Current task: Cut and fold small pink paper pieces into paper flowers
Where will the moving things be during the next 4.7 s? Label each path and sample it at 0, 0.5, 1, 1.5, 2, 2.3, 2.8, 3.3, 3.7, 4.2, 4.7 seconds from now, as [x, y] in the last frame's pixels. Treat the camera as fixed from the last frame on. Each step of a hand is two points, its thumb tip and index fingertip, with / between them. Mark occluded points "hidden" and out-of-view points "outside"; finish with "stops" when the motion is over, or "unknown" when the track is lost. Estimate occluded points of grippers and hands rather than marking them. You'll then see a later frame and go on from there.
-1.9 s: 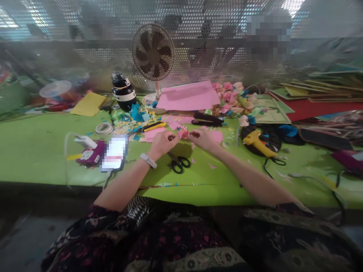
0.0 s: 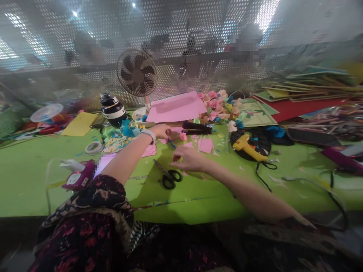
black-handled scissors: [167, 175] [170, 174] [171, 173] [178, 171] [185, 165] [187, 159] [187, 130] [182, 136] [175, 144] [182, 134] [179, 137]
small pink paper square: [176, 131] [176, 131] [176, 131] [173, 130] [175, 130] [164, 131] [171, 138] [172, 144] [160, 137] [165, 140] [164, 139]
left hand: [168, 139]/[170, 135] [165, 140]/[168, 136] [165, 138]/[168, 135] [162, 142]/[164, 139] [167, 135]/[164, 132] [166, 127]/[164, 129] [172, 132]/[168, 136] [173, 139]/[172, 144] [165, 135]/[162, 136] [165, 144]/[169, 137] [171, 144]/[166, 133]
right hand: [171, 164]/[175, 163] [176, 178]/[174, 169] [178, 175]/[174, 170] [188, 172]/[183, 168] [193, 170]/[191, 167] [196, 165]/[198, 165] [181, 139]/[190, 133] [177, 145]/[182, 137] [173, 150]/[181, 146] [178, 140]/[184, 136] [176, 144]/[182, 137]

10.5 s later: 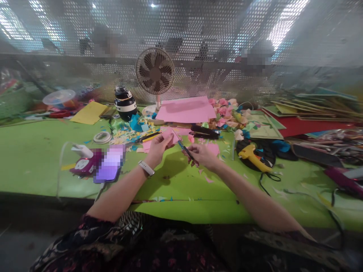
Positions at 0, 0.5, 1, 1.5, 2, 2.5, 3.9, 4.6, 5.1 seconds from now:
black-handled scissors: [183, 147] [184, 149] [188, 150] [191, 142] [180, 136] [174, 137] stops
thin pink paper strip: hidden hidden hidden [167, 126] [164, 123] [170, 132] hidden hidden hidden
blue quilling pen: [181, 144] [181, 144] [181, 144] [181, 144] [181, 144] [181, 144] [181, 144] [191, 150] [190, 149]
left hand: [174, 133]/[171, 134] [170, 137]/[168, 129] [167, 136]/[165, 131] [172, 134]/[170, 130] [168, 126]/[169, 123] [168, 130]/[169, 128] unknown
right hand: [178, 152]/[187, 156] [178, 153]/[185, 157] [179, 151]/[186, 156] [189, 146]/[192, 148] [180, 141]/[186, 147] [174, 137]/[179, 139] [191, 151]/[193, 154] [185, 144]/[188, 143] [189, 143]/[189, 144]

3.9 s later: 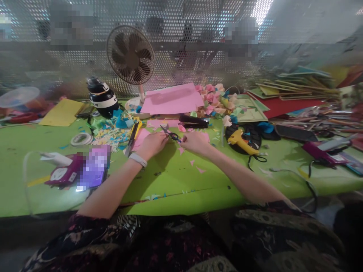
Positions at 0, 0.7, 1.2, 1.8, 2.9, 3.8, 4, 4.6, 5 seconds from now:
thin pink paper strip: hidden hidden hidden hidden [162, 132] [164, 131] [168, 132] [173, 139] [175, 143]
blue quilling pen: [179, 141] [180, 142] [179, 142] [178, 141] [191, 130] [179, 137] [180, 145] [180, 147] [184, 140]
right hand: [181, 143]/[184, 146] [174, 136]/[177, 135] [178, 135]/[178, 136] [177, 142]/[172, 145] [190, 134]/[188, 132] [181, 139]/[176, 139] [178, 141]/[173, 141] [173, 139]/[174, 147] [175, 137]/[178, 145]

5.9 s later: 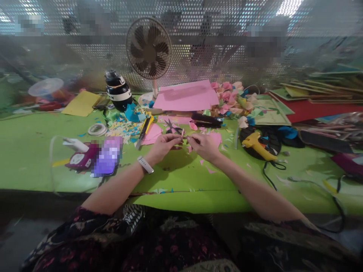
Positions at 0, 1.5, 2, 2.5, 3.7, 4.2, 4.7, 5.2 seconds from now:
thin pink paper strip: [183, 134] [185, 139] [184, 136] [193, 129] [179, 126] [179, 127] [179, 127] [183, 123]
left hand: [183, 140]/[183, 139] [185, 140]/[183, 141] [183, 139]/[182, 138] [183, 139]/[181, 141] [177, 133]/[175, 134] stops
right hand: [187, 138]/[192, 146] [189, 142]/[187, 145] [185, 139]/[186, 143] [184, 140]/[188, 147] [181, 143]/[180, 141] [181, 142]/[185, 146] [181, 142]/[182, 144] [183, 140]/[181, 141]

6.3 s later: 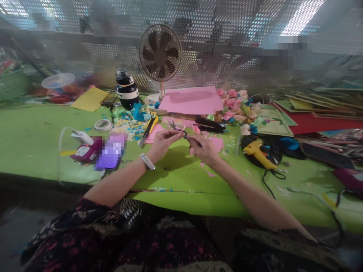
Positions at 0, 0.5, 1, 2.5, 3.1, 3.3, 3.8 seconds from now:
thin pink paper strip: [184, 128] [183, 132] [182, 132] [184, 136] [201, 126] [202, 125] [187, 131]
blue quilling pen: [194, 141] [194, 142] [193, 143] [195, 143] [203, 137] [204, 137] [197, 142]
left hand: [184, 135]/[180, 136] [183, 135]/[180, 135] [183, 135]/[180, 135] [183, 135]/[181, 140] [188, 143]/[187, 141] [187, 141]/[186, 140] [184, 137]/[184, 135]
right hand: [187, 140]/[184, 140] [185, 142]/[184, 141] [184, 143]/[185, 145] [184, 145]/[184, 147] [191, 136]/[192, 139] [192, 134]/[193, 139] [189, 137]/[194, 149]

